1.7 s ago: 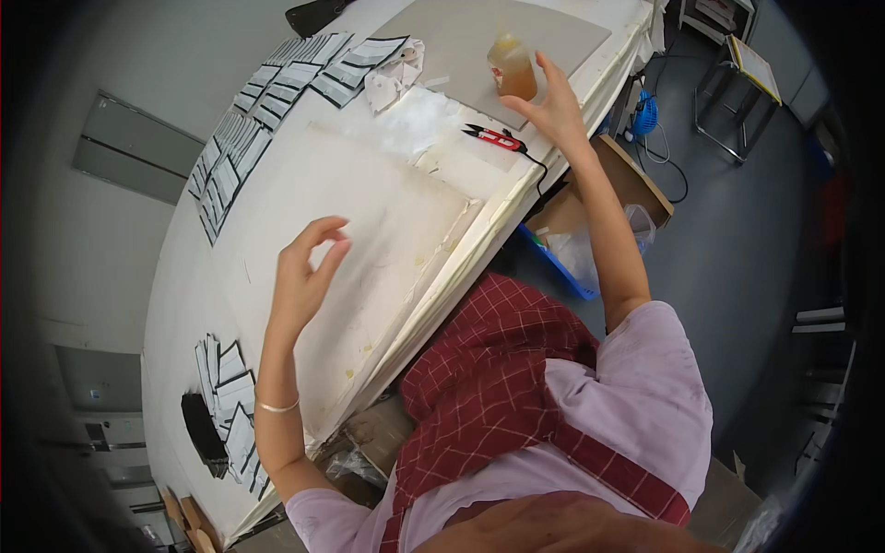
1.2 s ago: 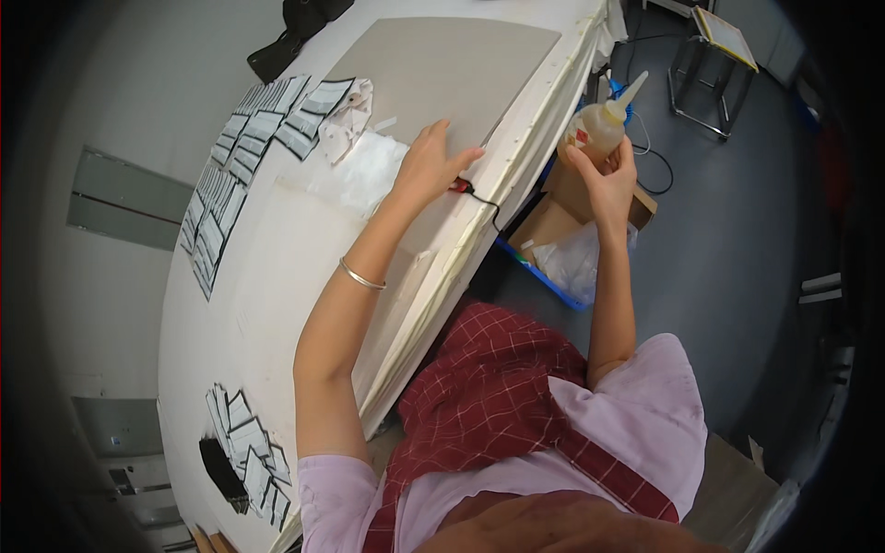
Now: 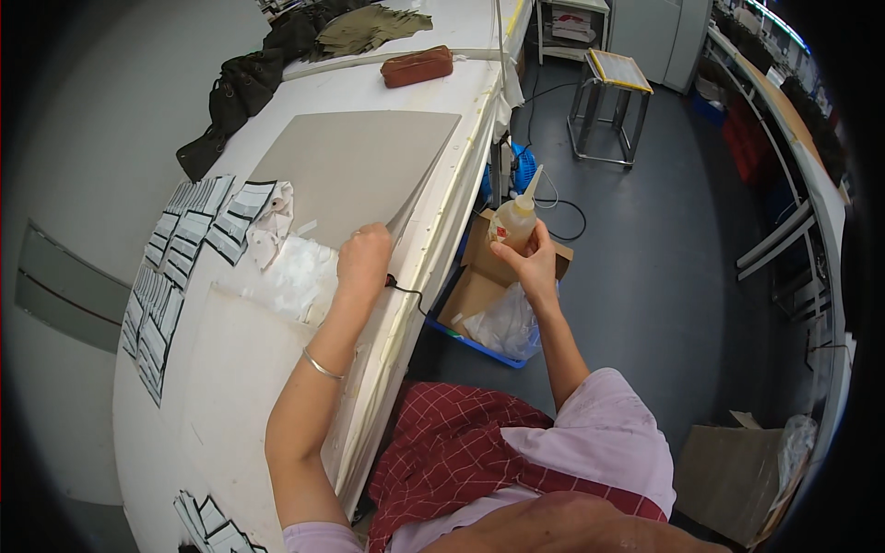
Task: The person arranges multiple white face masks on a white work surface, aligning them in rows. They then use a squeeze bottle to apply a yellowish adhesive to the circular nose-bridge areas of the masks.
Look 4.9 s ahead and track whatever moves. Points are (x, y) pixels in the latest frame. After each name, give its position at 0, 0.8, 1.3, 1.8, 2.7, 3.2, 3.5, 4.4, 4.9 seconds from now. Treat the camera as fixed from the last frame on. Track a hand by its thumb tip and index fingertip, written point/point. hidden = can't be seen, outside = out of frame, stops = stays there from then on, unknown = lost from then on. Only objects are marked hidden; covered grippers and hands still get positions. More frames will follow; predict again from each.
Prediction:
squeeze bottle of yellow glue: (499, 207) (446, 183) (375, 150) (370, 168) stops
large grey cardboard sheet: (359, 169) (334, 145) (289, 155) (292, 113) (292, 227) (281, 390) (309, 391) (319, 347) (319, 347)
left hand: (371, 243)/(372, 243) (312, 210)/(317, 218) (283, 237)/(292, 244) (320, 261)/(321, 253) (155, 440)/(149, 437) (263, 545)/(260, 538) (297, 544)/outside outside outside

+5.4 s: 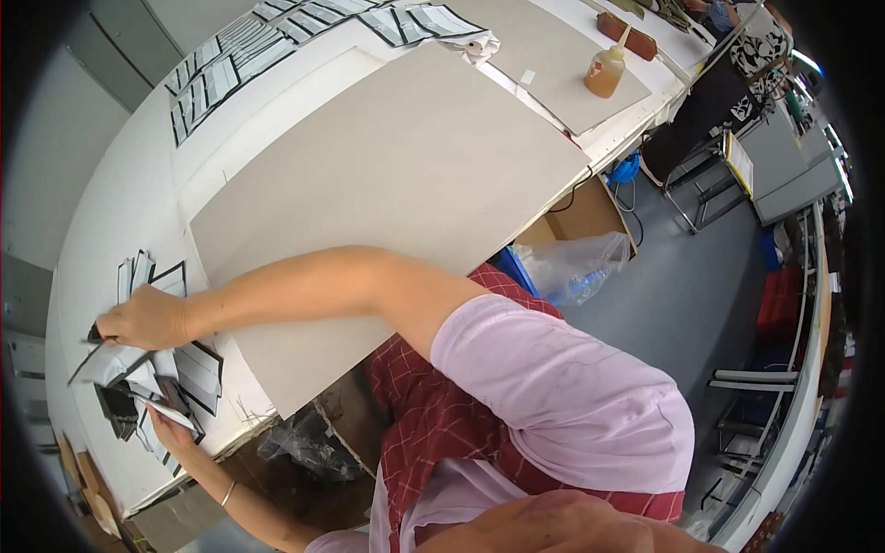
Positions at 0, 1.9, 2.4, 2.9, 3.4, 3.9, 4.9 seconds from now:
large grey cardboard sheet: (387, 200) (387, 200) (387, 200) (319, 177) (369, 218) stops
white black-edged fabric piece: (108, 362) hidden (321, 288) (301, 276) (294, 286) (299, 300) (299, 327)
white black-edged fabric piece: hidden (206, 379) (181, 431) (192, 415) (203, 419) (208, 413) (232, 306)
white black-edged fabric piece: hidden (180, 370) (155, 443) (160, 426) (171, 432) (177, 425) (164, 336)
left hand: (144, 401)/(151, 390) (140, 368)/(141, 361) (116, 450)/(119, 446) (109, 422)/(118, 419) (114, 425)/(122, 420) (117, 417)/(122, 409) (115, 360)/(112, 348)

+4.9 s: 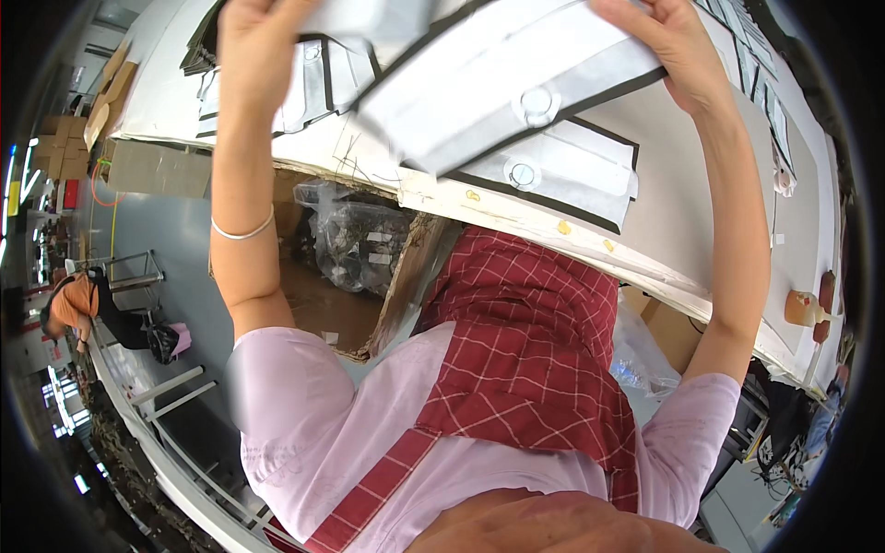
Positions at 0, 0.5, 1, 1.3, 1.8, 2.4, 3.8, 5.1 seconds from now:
white black-edged fabric piece: (505, 76) (541, 61) (537, 81) (532, 83) (544, 98) stops
white black-edged fabric piece: (362, 17) (217, 68) (241, 65) (251, 61) (441, 45) (541, 27) (621, 62) (621, 62)
left hand: outside (183, 60)/(195, 59) (200, 61)/(209, 60) (203, 64)/(214, 60) (345, 25)/outside outside (340, 63)/(319, 34) (300, 60)/(283, 35)
right hand: (591, 11)/outside (620, 64)/(612, 58) (612, 75)/(609, 61) (603, 90)/(605, 68) (614, 40)/outside (619, 59)/(617, 43) (385, 13)/outside (756, 248)/(757, 234)

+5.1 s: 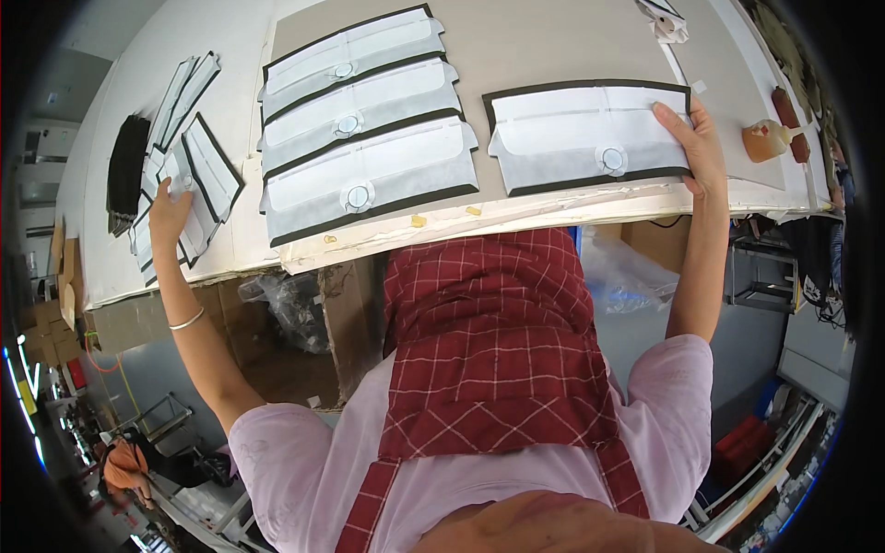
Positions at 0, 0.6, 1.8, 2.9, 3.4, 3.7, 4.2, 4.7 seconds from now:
white black-edged fabric piece: (592, 135) (574, 134) (565, 137) stops
white black-edged fabric piece: hidden hidden hidden hidden (558, 50) (557, 60) (540, 65) (540, 65)
white black-edged fabric piece: hidden hidden hidden hidden (223, 256) (259, 234) (408, 221) (434, 145)
white black-edged fabric piece: hidden hidden hidden hidden (166, 135) (198, 116) (400, 78) (378, 36)
left hand: (186, 193)/(167, 179) (139, 203)/(153, 195) (90, 150)/(88, 124) (134, 97)/(132, 85) (142, 161)/(163, 153) (169, 148)/(195, 127) (354, 103)/(368, 85) (355, 31)/(358, 28)
right hand: (651, 108)/(649, 93) (630, 105)/(650, 62) (184, 22)/outside outside (618, 48)/(619, 47) (613, 66)/(617, 60) outside (481, 69)/(472, 71)

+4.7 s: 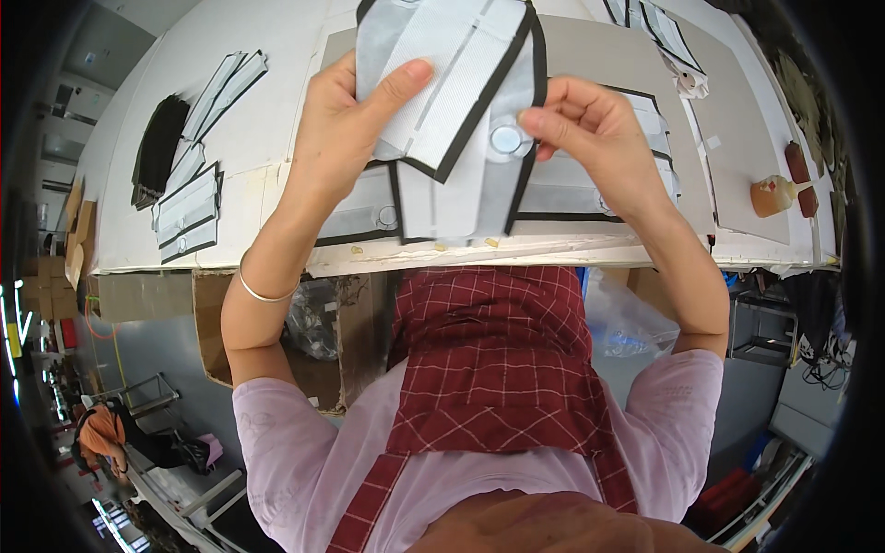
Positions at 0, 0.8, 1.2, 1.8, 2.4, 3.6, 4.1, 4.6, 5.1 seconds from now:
white black-edged fabric piece: (477, 180) (561, 29) (559, 38) (573, 67) (561, 79) stops
white black-edged fabric piece: (440, 72) (209, 81) (213, 115) (224, 133) (346, 97) (546, 30) (550, 47) (546, 36) (546, 36)
left hand: (423, 66)/(420, 60) (186, 80)/(199, 75) (192, 122)/(201, 113) (197, 143)/(207, 134) (322, 117)/(319, 86) (486, 18)/outside (492, 50)/(465, 2) (517, 99)/(511, 38) (527, 139)/(521, 74)
right hand: (525, 118)/(516, 117) outside (609, 58)/(608, 45) (613, 93)/(610, 70) (597, 74)/(577, 57) (627, 39)/(632, 26) (619, 55)/(618, 34) (655, 89)/(650, 62) (631, 114)/(634, 85)

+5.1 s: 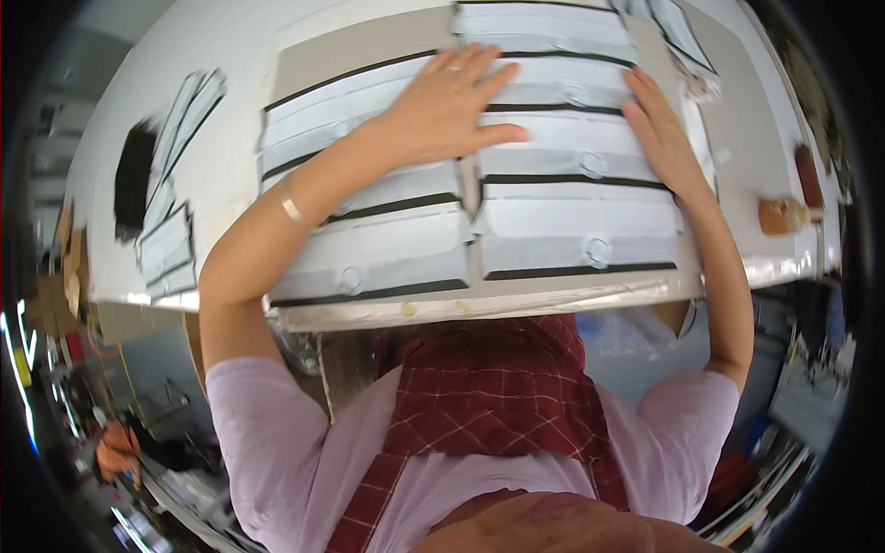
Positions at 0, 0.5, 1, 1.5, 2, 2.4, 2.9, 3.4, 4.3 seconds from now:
white black-edged fabric piece: hidden hidden hidden (190, 217) (183, 166) (265, 93) (349, 44) (392, 41) (376, 55)
white black-edged fabric piece: hidden (167, 251) (207, 232) (240, 203) (138, 247) (125, 246) (169, 238) (148, 249) (218, 87)
white black-edged fabric piece: hidden (173, 278) (258, 236) (260, 230) (242, 228) (223, 225) (190, 221) stops
left hand: (517, 139)/(509, 67) (232, 164)/(204, 145) (258, 203)/(224, 197) (199, 223)/(185, 218) (165, 231)/(169, 196) (142, 251)/(151, 255) (171, 245)/(173, 235) (132, 258)/(138, 227) (201, 78)/(198, 72)
right hand: (628, 106)/(630, 74) (596, 73)/(587, 26) (246, 182)/(227, 146) (194, 181)/(194, 174) (134, 138)/(145, 137) (118, 93)/(120, 96) outside (425, 17)/(424, 11) (471, 23)/(482, 18)

